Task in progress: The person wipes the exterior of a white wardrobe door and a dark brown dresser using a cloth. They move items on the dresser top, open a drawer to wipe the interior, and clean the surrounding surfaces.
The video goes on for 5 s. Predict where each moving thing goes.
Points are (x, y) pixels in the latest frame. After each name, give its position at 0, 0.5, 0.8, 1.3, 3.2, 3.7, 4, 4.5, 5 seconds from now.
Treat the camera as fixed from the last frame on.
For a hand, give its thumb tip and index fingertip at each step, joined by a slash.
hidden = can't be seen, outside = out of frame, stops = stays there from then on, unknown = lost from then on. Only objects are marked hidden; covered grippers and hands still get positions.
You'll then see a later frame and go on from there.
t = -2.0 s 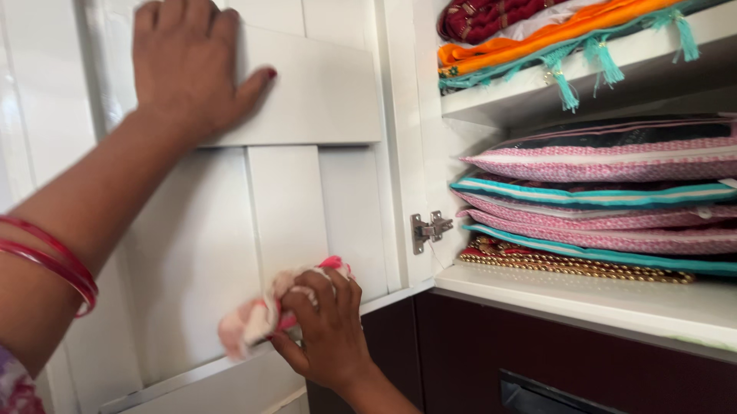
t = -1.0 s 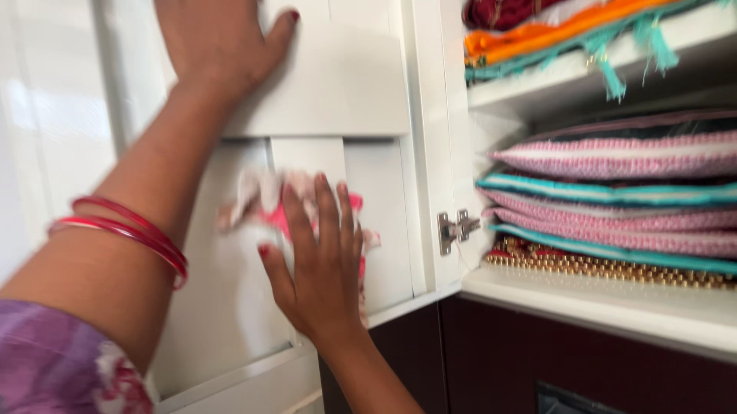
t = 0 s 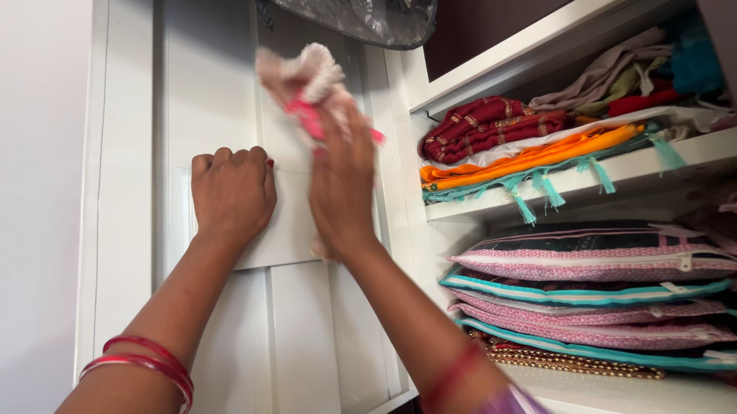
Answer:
white and pink patterned cleaning cloth: (313, 98) (260, 138) (258, 163) (278, 137) (372, 285) (355, 341) (362, 294) (367, 308) (360, 291)
left hand: (263, 170)/(258, 174) (263, 192)/(257, 184) (271, 189)/(260, 176) (280, 180)/(270, 163) (273, 201)/(273, 196) (311, 198)/(284, 156) (341, 216)/(325, 163) (349, 215)/(329, 176) (346, 205)/(325, 182)
right hand: (317, 162)/(315, 123) (290, 141)/(279, 128) (290, 188)/(275, 157) (317, 167)/(303, 135) (376, 312)/(390, 278) (362, 348)/(362, 334) (376, 311)/(373, 290) (363, 334)/(358, 301) (348, 328)/(347, 304)

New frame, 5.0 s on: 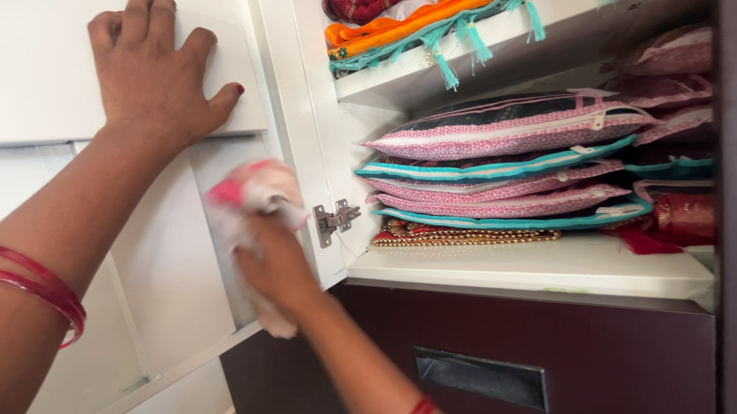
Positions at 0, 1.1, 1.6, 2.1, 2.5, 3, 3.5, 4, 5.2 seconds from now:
white and pink patterned cleaning cloth: (259, 207) (288, 237) (238, 208) (264, 213) (262, 236) (349, 345) (408, 406) outside outside
left hand: (230, 91)/(192, 52) (227, 86)/(192, 37) (228, 81)/(190, 45) (220, 89)/(184, 51) (217, 84)/(179, 43) (253, 179)/(215, 117) outside/(346, 404) outside outside
right hand: (246, 252)/(243, 224) (278, 279)/(279, 248) (228, 242)/(217, 216) (256, 241)/(238, 209) (259, 263)/(245, 236) (363, 363)/(347, 348) outside outside outside

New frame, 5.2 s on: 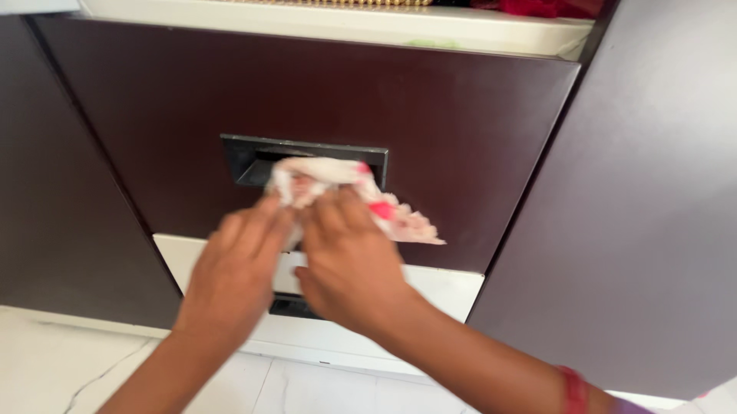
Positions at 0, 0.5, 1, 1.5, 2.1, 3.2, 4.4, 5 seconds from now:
white and pink patterned cleaning cloth: (340, 190) (342, 187) (344, 180) (314, 156) (293, 162) (293, 168) (303, 153) (276, 152)
left hand: (253, 255)/(284, 208) (262, 239)/(286, 199) (267, 238)/(290, 208) (236, 216)/(259, 184) (231, 219)/(244, 170) (222, 217)/(239, 174) (252, 198)/(267, 163) (219, 205)/(239, 170)
right hand: (302, 273)/(309, 217) (329, 254)/(337, 212) (332, 238)/(333, 219) (295, 183)/(287, 167) (280, 209)/(261, 164) (268, 211)/(259, 201) (298, 191)/(289, 181) (275, 195)/(268, 182)

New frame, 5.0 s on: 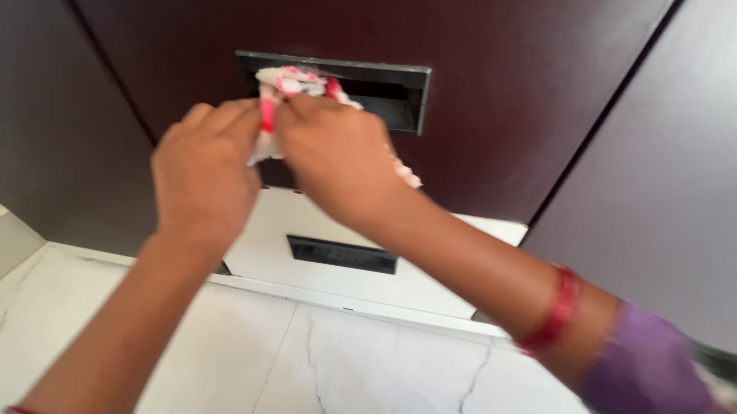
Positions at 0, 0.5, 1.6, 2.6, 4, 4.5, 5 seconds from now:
white and pink patterned cleaning cloth: (305, 94) (314, 96) (342, 252) (354, 258) (340, 253) (352, 251) (356, 253)
left hand: (242, 153)/(264, 114) (248, 148)/(266, 111) (299, 290)/(310, 269) (325, 309)/(326, 248) (311, 301)/(315, 247) (320, 299)/(319, 244) (328, 301)/(325, 245)
right hand: (303, 145)/(296, 129) (317, 140)/(306, 125) (347, 282)/(335, 263) (333, 318)/(348, 287) (321, 319)/(326, 275) (329, 315)/(343, 277) (329, 318)/(349, 277)

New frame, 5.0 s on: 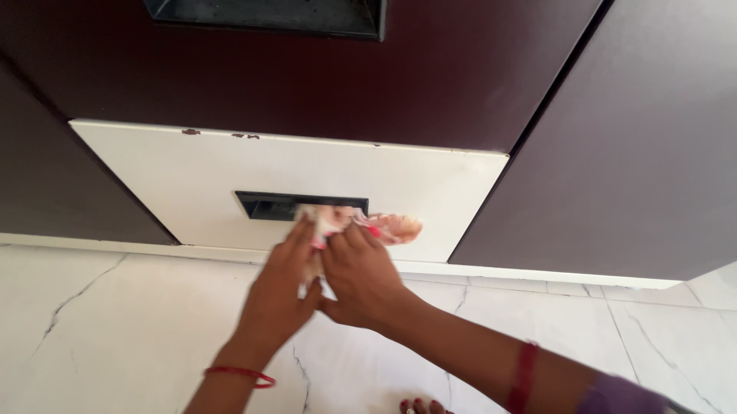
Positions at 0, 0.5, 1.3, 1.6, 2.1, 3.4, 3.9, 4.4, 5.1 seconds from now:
white and pink patterned cleaning cloth: (343, 224) (356, 220) (316, 220) (365, 221) (367, 220) (318, 228) (340, 224) (497, 225) outside
left hand: (316, 281)/(308, 218) (322, 274)/(320, 217) (272, 266)/(278, 218) (325, 259)/(323, 217) (321, 251)/(327, 213) (271, 257)/(275, 224) (309, 252)/(312, 219) (398, 168)/(403, 170) outside
right hand: (317, 299)/(336, 252) (330, 288)/(338, 241) (285, 294)/(303, 242) (335, 287)/(346, 242) (331, 275)/(343, 235) (285, 302)/(296, 245) (337, 267)/(324, 250) (609, 227)/(620, 216) unknown

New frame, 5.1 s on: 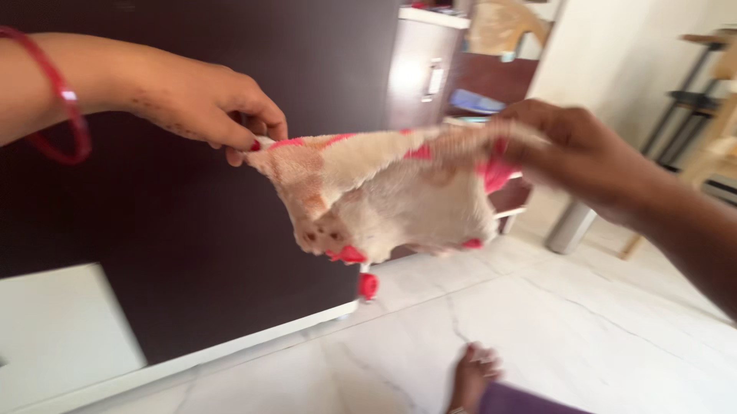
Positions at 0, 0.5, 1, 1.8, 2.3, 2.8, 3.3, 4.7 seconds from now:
white and pink patterned cleaning cloth: (386, 190) (605, 168) (514, 126) (496, 188) (488, 189) (541, 122) (522, 147) (519, 116)
green-framed hand mirror: (452, 172) (452, 172) (452, 172) (452, 172) (470, 155) (536, 78) (513, 97) (497, 96)
lilac-pink cloth: (445, 161) (445, 161) (445, 161) (441, 161) (453, 117) (462, 35) (500, 62) (499, 85)
black hair clip: hidden hidden (418, 140) (421, 148) (438, 94) hidden hidden outside
left hand: (470, 319)/(477, 326) (498, 167)/(492, 178) (444, 99)/(434, 100) (440, 170)/(433, 153) (446, 120)/(451, 100) (460, 30)/(457, 24) (490, 64)/(494, 48) outside
right hand: (499, 144)/(484, 139) (689, 81)/(653, 93) (561, 90)/(557, 90) (490, 189)/(475, 164) (476, 176)/(471, 166) (541, 99)/(546, 92) (511, 102)/(510, 90) (518, 71)/(521, 53)

